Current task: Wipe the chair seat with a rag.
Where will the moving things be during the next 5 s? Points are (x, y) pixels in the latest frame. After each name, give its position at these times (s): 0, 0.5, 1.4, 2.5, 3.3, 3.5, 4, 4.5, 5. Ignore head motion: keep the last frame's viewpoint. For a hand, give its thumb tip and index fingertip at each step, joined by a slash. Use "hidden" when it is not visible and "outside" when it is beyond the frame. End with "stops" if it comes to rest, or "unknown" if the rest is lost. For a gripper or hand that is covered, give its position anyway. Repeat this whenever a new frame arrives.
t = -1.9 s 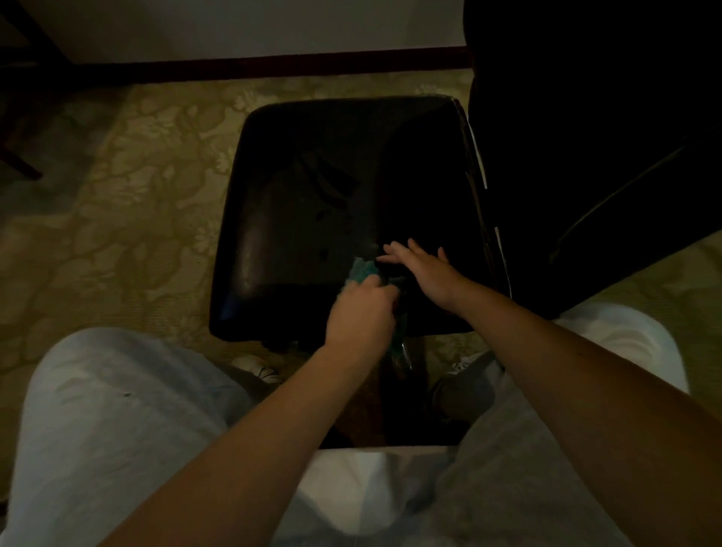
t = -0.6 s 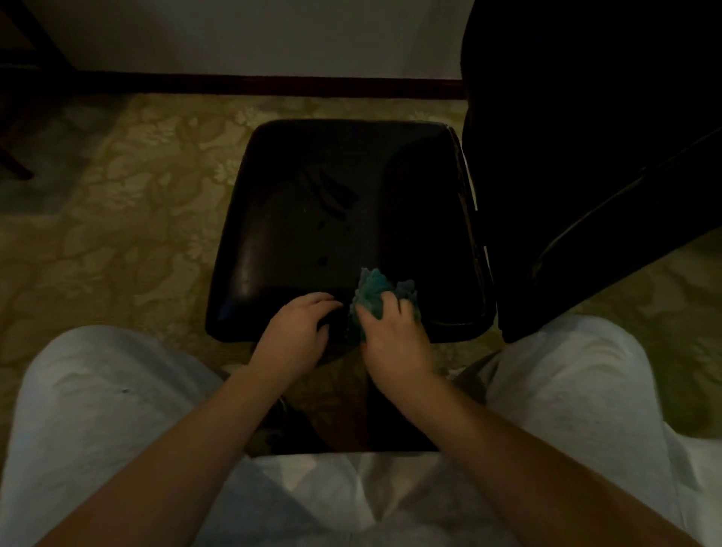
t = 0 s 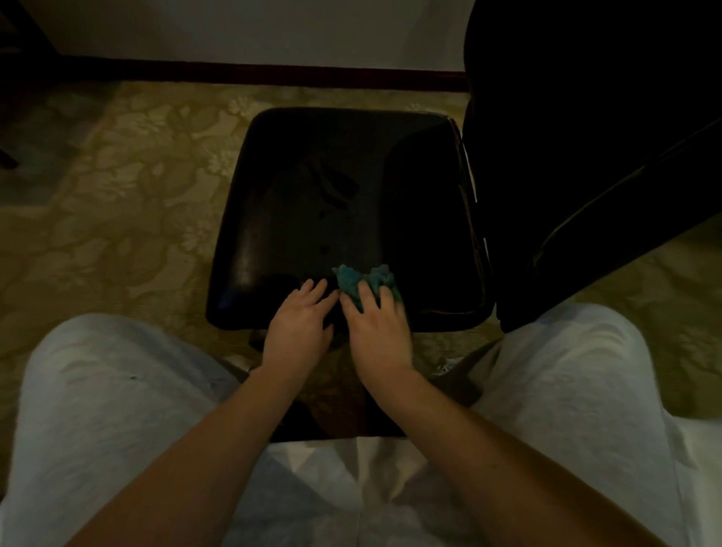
teal rag: (364, 285) (387, 293) (413, 294) (440, 296) (442, 295) (456, 292) (459, 272) (450, 256) (452, 259)
left hand: (333, 322)/(335, 283) (341, 317)/(337, 280) (338, 316)/(336, 280) (392, 317)/(393, 276) (398, 314)/(400, 271) (396, 313)/(401, 271) (403, 315)/(405, 274) (398, 315)/(403, 275) (393, 303)/(398, 255)
right hand: (354, 321)/(346, 278) (388, 333)/(372, 301) (419, 323)/(400, 296) (448, 322)/(431, 298) (454, 314)/(438, 290) (467, 311)/(454, 287) (469, 291)/(456, 267) (467, 278)/(448, 258) (468, 279)/(450, 262)

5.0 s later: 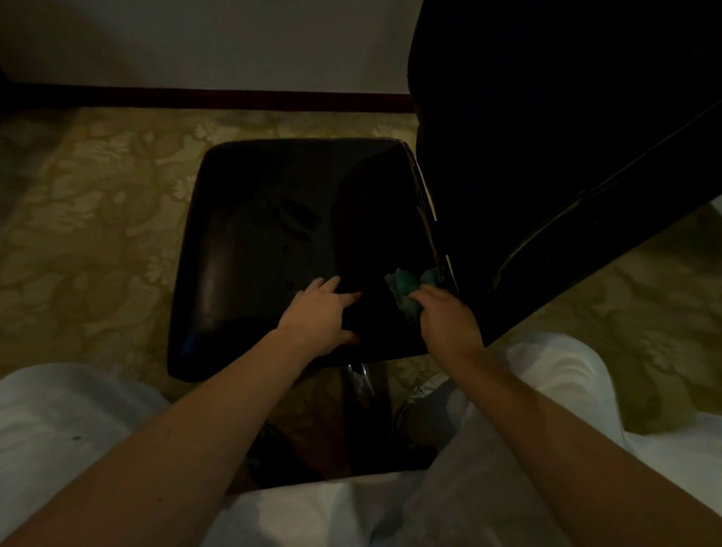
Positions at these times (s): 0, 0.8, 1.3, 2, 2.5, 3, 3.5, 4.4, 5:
teal rag: (413, 289) (410, 288) (425, 278) (438, 268) (433, 248) (444, 248) (448, 239) (436, 226) (429, 214)
left hand: (356, 337)/(360, 287) (355, 315)/(348, 258) (361, 314)/(351, 258) (358, 309)/(362, 250) (372, 305)/(369, 249) (371, 294)/(375, 229) (376, 293)/(377, 234) (381, 291)/(379, 235) (358, 273)/(362, 212)
right hand: (429, 309)/(411, 292) (418, 308)/(409, 269) (410, 297)/(423, 259) (422, 286)/(448, 255) (422, 262)/(436, 235) (430, 263)/(445, 232) (440, 256)/(449, 223) (432, 241)/(438, 209) (419, 225)/(428, 196)

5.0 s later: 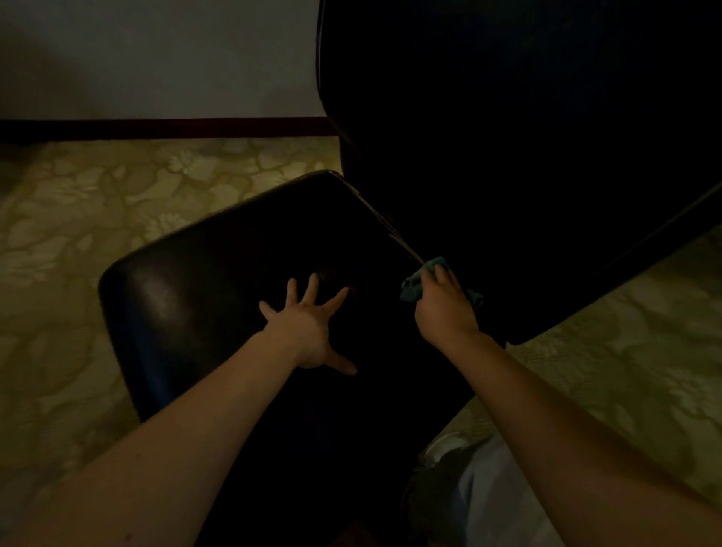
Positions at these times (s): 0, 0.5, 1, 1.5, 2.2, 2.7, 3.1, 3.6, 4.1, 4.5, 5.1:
teal rag: (431, 282) (432, 283) (437, 280) (429, 263) (415, 249) (407, 241) (399, 235) (389, 225) (380, 219) (359, 212) (363, 215)
black leather swivel chair: (291, 336) (297, 337) (299, 342) (300, 343) (300, 334) (294, 328) (293, 328) (306, 325) (306, 328) (311, 326) (301, 323)
left hand: (348, 370)/(350, 285) (348, 368)/(349, 285) (355, 367)/(349, 284) (365, 359)/(350, 281) (326, 312)/(333, 252) (321, 313)/(317, 246) (324, 314)/(315, 247) (297, 309)/(300, 239) (301, 313)/(295, 244) (307, 315)/(285, 250) (300, 312)/(297, 245)
right hand: (420, 297)/(428, 259) (419, 300)/(430, 261) (423, 296)/(432, 259) (416, 278)/(422, 242) (414, 268)/(411, 232) (404, 260)/(403, 223) (394, 250)/(398, 215) (385, 243)/(379, 212) (373, 237)/(373, 206) (364, 228)/(352, 197) (358, 229)/(354, 198)

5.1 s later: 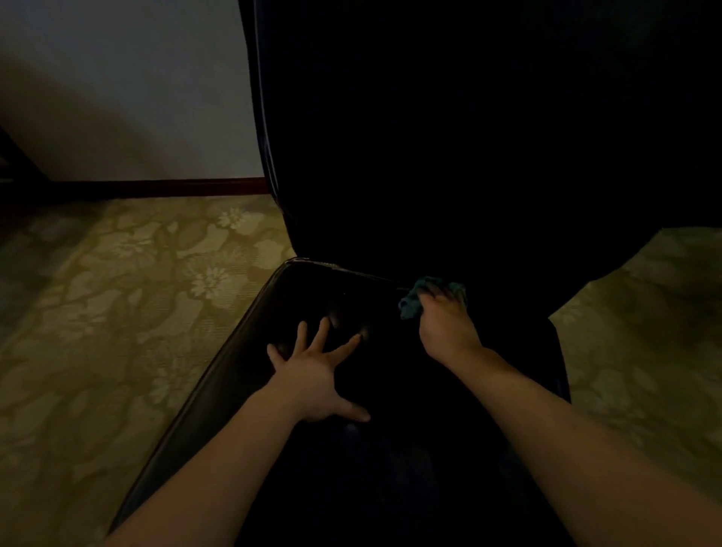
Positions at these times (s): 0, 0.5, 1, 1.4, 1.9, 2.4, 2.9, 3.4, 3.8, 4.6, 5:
teal rag: (430, 295) (450, 308) (445, 308) (436, 302) (429, 298) (417, 293) (414, 293) (409, 290) (380, 281) (368, 278) (343, 272)
black leather swivel chair: (367, 429) (366, 421) (363, 419) (368, 418) (372, 419) (371, 414) (370, 412) (368, 415) stops
left hand: (366, 416)/(360, 331) (361, 415)/(371, 330) (360, 413)/(371, 330) (361, 407)/(375, 329) (365, 391)/(373, 320) (374, 367)/(371, 301) (373, 366)/(367, 303) (375, 367)/(364, 303) (373, 367)/(356, 305) (343, 371)/(325, 304) (338, 377)/(318, 310)
right hand: (425, 312)/(420, 277) (448, 326)/(446, 287) (443, 330)/(442, 288) (430, 321)/(432, 280) (432, 314)/(425, 279) (419, 307)/(415, 273) (418, 307)/(413, 274) (416, 305)/(407, 275) (386, 293)/(377, 266) (374, 292)/(362, 268) (350, 282)/(339, 261)

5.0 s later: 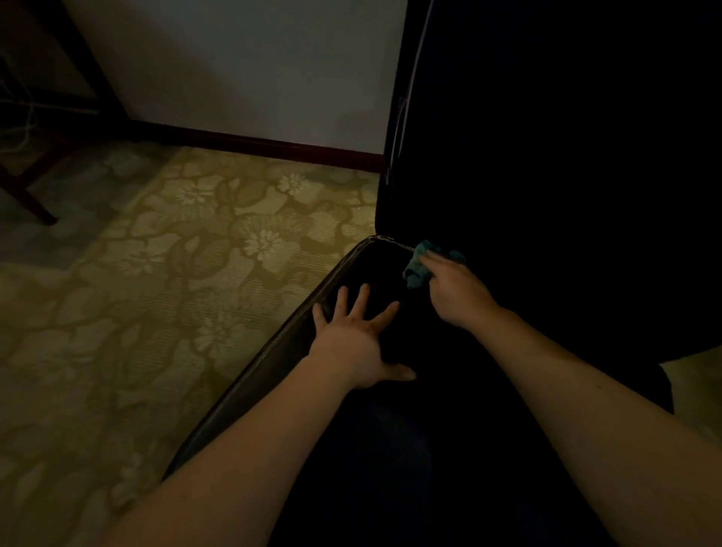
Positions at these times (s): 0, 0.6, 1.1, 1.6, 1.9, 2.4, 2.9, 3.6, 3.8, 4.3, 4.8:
teal rag: (428, 262) (390, 260) (373, 261) (365, 266) (340, 268) (318, 278) (324, 272) (314, 279) (318, 279) (328, 269) (318, 273)
black leather swivel chair: (434, 423) (440, 425) (436, 427) (437, 427) (435, 427) (433, 432) (438, 429) (437, 428) (443, 427) (458, 423) (456, 418)
left hand: (413, 374)/(397, 297) (409, 379)/(386, 306) (409, 382)/(376, 311) (409, 385)/(369, 317) (408, 388)/(363, 322) (407, 394)/(358, 333) (404, 394)/(362, 331) (401, 395)/(359, 332) (360, 358)/(340, 341) (351, 289)/(359, 258) (331, 292)/(334, 268)
right hand: (435, 274)/(424, 249) (395, 276)/(384, 242) (379, 270)/(366, 244) (372, 275)/(356, 253) (349, 278)/(332, 255) (324, 287)/(305, 268) (332, 279)/(315, 261) (334, 291)/(304, 270) (347, 305)/(339, 267) (346, 336)/(378, 292) (341, 338)/(370, 295)

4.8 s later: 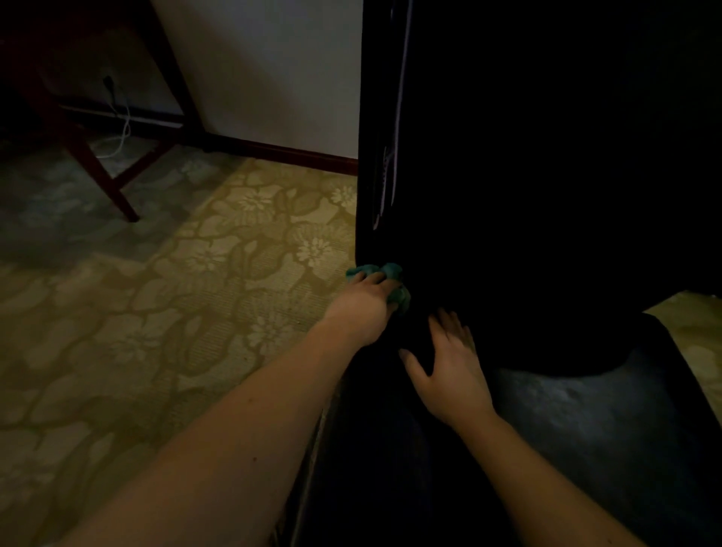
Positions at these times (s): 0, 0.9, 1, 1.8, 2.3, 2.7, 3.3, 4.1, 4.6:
teal rag: (381, 282) (368, 282) (364, 289) (352, 310) (356, 310) (369, 286) (374, 285) (361, 310) (362, 315)
black leather swivel chair: (517, 438) (513, 443) (513, 442) (512, 448) (513, 452) (509, 452) (512, 447) (504, 458) (507, 461)
left hand: (393, 301)/(396, 278) (359, 293)/(368, 278) (352, 298)/(363, 282) (338, 325)/(355, 307) (343, 325)/(357, 307) (357, 295)/(369, 280) (365, 296)/(375, 282) (348, 322)/(360, 303) (352, 327)/(363, 307)
right hand: (403, 345)/(432, 307) (394, 357)/(403, 314) (394, 357)/(403, 314) (377, 365)/(373, 330) (379, 360)/(377, 331) (385, 355)/(381, 327) (387, 351)/(383, 324) stops

